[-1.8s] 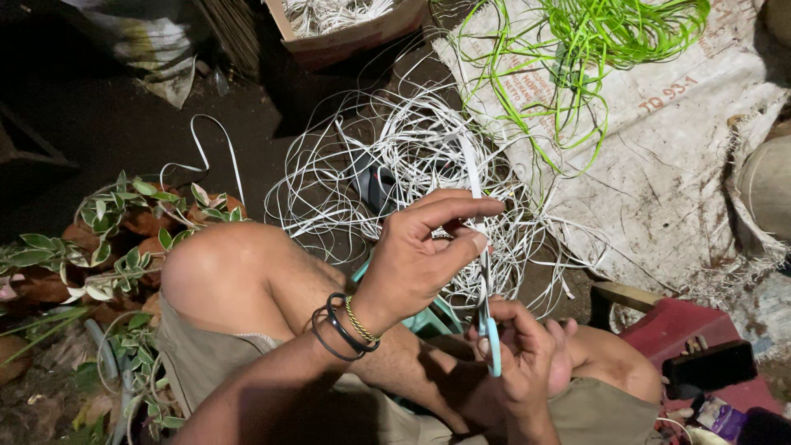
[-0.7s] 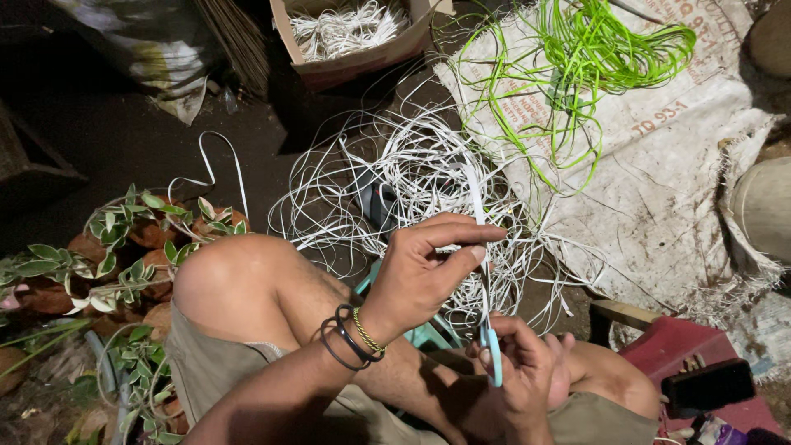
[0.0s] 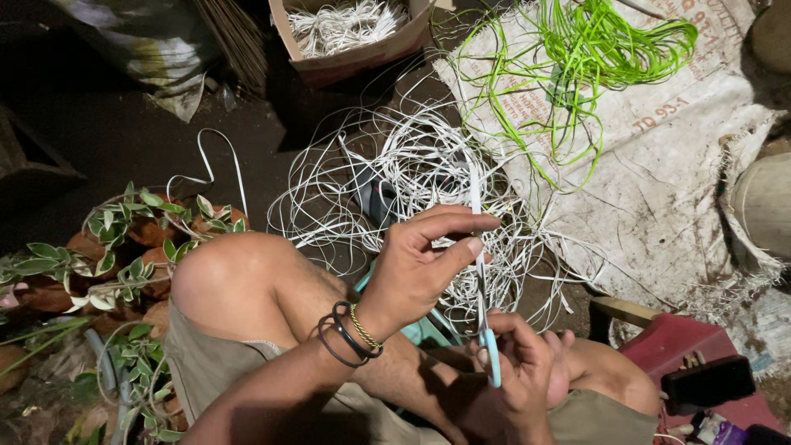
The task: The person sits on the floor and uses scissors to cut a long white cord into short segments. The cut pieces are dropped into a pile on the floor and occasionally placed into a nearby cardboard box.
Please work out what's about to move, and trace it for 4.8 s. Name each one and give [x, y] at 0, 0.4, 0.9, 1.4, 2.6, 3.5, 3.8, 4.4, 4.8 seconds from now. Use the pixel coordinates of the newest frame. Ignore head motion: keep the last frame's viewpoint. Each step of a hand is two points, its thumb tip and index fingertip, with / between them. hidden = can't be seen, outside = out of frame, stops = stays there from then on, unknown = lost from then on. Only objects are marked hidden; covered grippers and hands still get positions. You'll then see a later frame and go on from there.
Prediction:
left hand: [478, 242]/[497, 224] [480, 243]/[497, 221] [471, 232]/[486, 210] [478, 242]/[495, 220] [479, 243]/[496, 227] [480, 245]/[492, 229] [472, 242]/[480, 200] [480, 247]/[494, 233] [472, 240]/[483, 206]

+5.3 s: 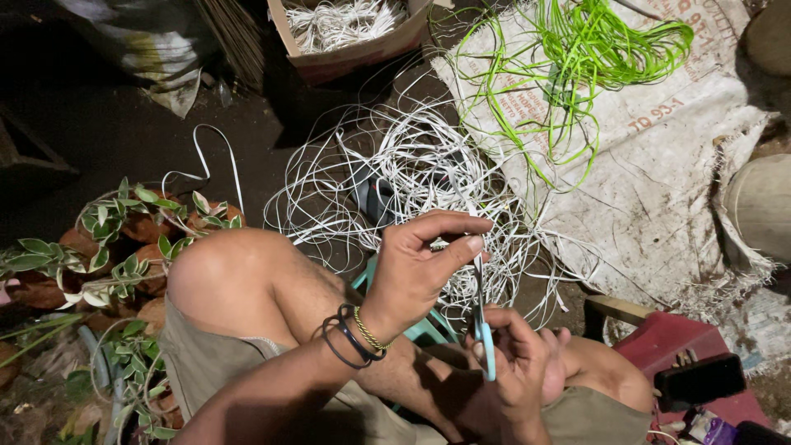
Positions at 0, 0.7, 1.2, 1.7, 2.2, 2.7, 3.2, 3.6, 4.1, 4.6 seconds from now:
left hand: [478, 245]/[488, 227] [475, 241]/[485, 212] [476, 238]/[489, 220] [470, 235]/[482, 208] [480, 244]/[495, 218] [480, 246]/[494, 217] [475, 245]/[488, 217] [475, 249]/[482, 195] [486, 255]/[498, 206] [479, 245]/[491, 205]

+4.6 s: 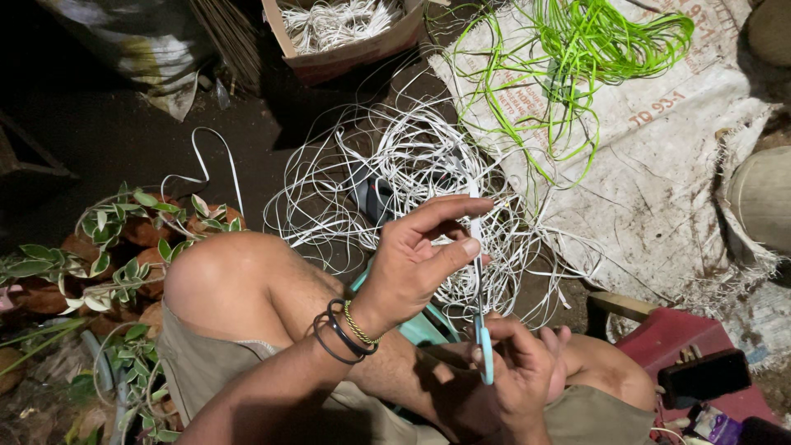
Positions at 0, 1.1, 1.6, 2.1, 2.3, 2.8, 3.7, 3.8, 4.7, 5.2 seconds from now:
left hand: [475, 245]/[487, 205] [471, 236]/[482, 219] [469, 236]/[482, 217] [471, 235]/[483, 223] [475, 242]/[487, 231] [472, 239]/[485, 226] [476, 242]/[489, 221] [476, 244]/[486, 214] [470, 231]/[483, 213] [472, 235]/[484, 206]

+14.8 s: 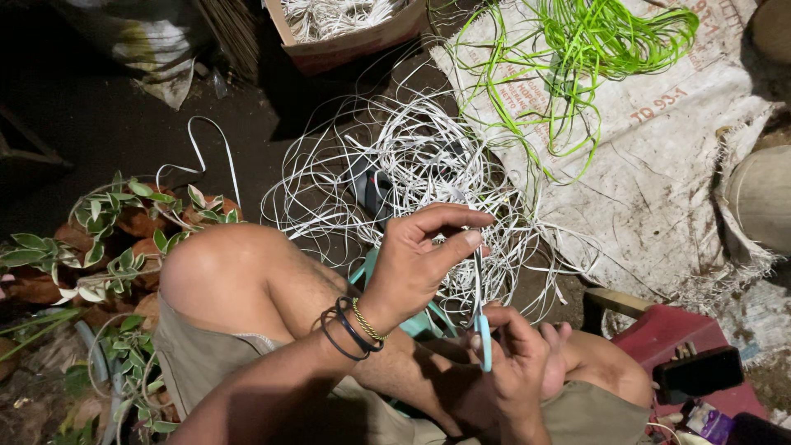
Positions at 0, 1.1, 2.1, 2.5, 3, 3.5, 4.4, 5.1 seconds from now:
left hand: [475, 237]/[488, 220] [470, 233]/[486, 206] [476, 236]/[486, 197] [475, 233]/[483, 218] [480, 239]/[489, 223] [463, 220]/[475, 197] [475, 235]/[485, 219] [474, 233]/[483, 216]

